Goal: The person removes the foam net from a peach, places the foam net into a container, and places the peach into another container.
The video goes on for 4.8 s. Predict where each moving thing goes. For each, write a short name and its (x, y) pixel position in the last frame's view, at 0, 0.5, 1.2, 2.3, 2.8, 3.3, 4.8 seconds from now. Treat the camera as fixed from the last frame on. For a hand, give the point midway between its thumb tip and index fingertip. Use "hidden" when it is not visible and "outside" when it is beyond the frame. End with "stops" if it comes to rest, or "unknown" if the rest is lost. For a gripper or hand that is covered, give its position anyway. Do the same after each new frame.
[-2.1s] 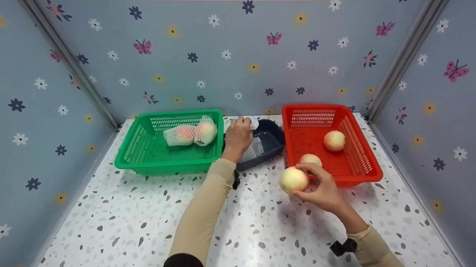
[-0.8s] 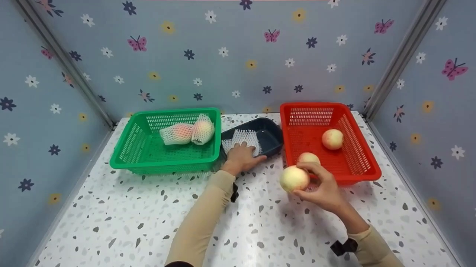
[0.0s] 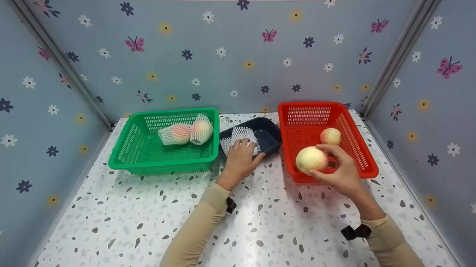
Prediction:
yellow-pink peach: (311, 161) (329, 150) (332, 156) (329, 162) stops
left hand: (254, 146) (248, 159) (244, 173) (244, 183) (244, 184) (242, 185) (191, 135)
right hand: (307, 156) (322, 143) (323, 149) (320, 157) (320, 156) (324, 148) (301, 187)

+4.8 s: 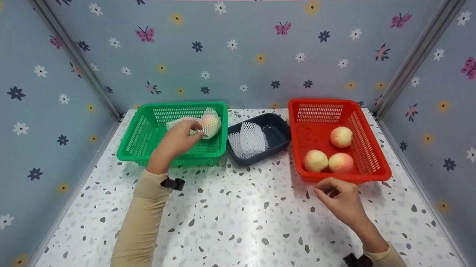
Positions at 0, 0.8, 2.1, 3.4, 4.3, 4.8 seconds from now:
red-blushed peach: (188, 125) (190, 126) (187, 124) (233, 153) (254, 181) (257, 184)
white foam net: (176, 124) (187, 127) (185, 125) (235, 152) (256, 180) (258, 184)
left hand: (199, 129) (185, 117) (181, 115) (227, 150) (250, 177) (254, 181)
right hand: (311, 187) (300, 199) (299, 199) (298, 191) (301, 196) (301, 197)

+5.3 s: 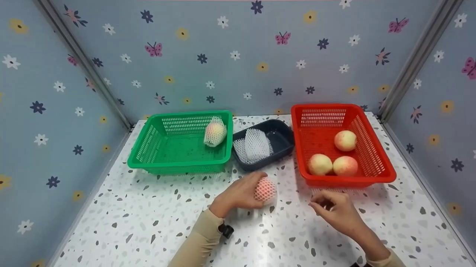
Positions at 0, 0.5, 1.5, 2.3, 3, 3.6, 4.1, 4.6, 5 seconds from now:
red-blushed peach: (264, 190) (265, 188) (266, 189) (266, 189) (265, 188) (266, 188) (269, 189) (278, 193) (283, 197)
white foam net: (265, 190) (263, 188) (260, 189) (260, 189) (265, 188) (267, 188) (270, 189) (280, 192) (282, 195)
left hand: (261, 185) (259, 182) (239, 173) (253, 178) (263, 183) (263, 185) (266, 187) (275, 192) (279, 195)
right hand: (306, 202) (306, 203) (304, 204) (303, 205) (306, 206) (306, 204) (302, 199) (292, 195) (285, 197)

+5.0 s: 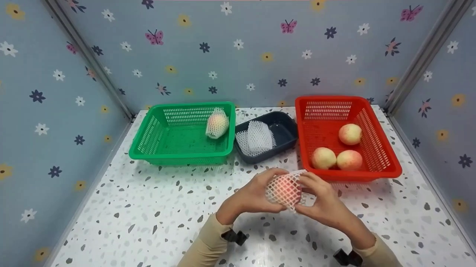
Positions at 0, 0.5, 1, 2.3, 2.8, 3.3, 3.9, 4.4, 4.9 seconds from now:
red-blushed peach: (286, 191) (289, 190) (293, 187) (303, 184) (314, 183) (317, 186) stops
white foam net: (285, 189) (287, 189) (287, 184) (287, 180) (270, 157) (262, 134) (260, 128) (258, 131) (258, 134)
left hand: (282, 189) (283, 188) (280, 182) (275, 177) (257, 153) (249, 132) (255, 118) (257, 135) (267, 142)
right hand: (287, 191) (288, 190) (291, 185) (299, 182) (310, 181) (312, 184) stops

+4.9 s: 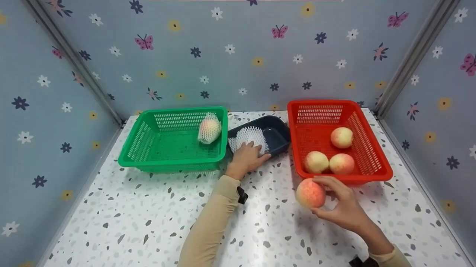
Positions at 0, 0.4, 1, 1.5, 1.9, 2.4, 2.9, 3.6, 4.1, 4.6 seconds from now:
red-blushed peach: (311, 194) (312, 194) (313, 192) (337, 174) (362, 157) (364, 160) (352, 165) stops
left hand: (260, 147) (261, 150) (259, 149) (258, 148) (257, 156) (256, 169) (255, 174) (253, 174) (244, 166) (212, 137)
right hand: (306, 192) (308, 192) (309, 191) (333, 172) (357, 153) (358, 155) (358, 160) (356, 160) (355, 157) (349, 162)

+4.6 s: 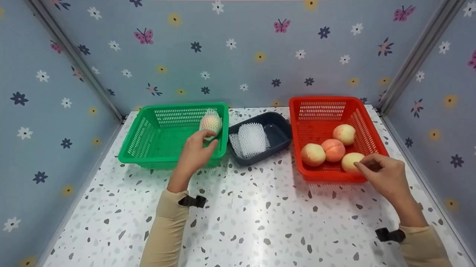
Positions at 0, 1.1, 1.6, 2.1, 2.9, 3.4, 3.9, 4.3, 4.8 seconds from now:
peach wrapped in foam net: (210, 124) (211, 126) (212, 125) (212, 124) (205, 108) (223, 127) (255, 157) (269, 172) (275, 179)
left hand: (213, 134) (197, 110) (207, 116) (209, 118) (201, 103) (220, 124) (250, 154) (263, 169) (267, 175)
right hand: (352, 160) (339, 171) (339, 172) (339, 171) (339, 173) (333, 172) (332, 174) (332, 176) (332, 178)

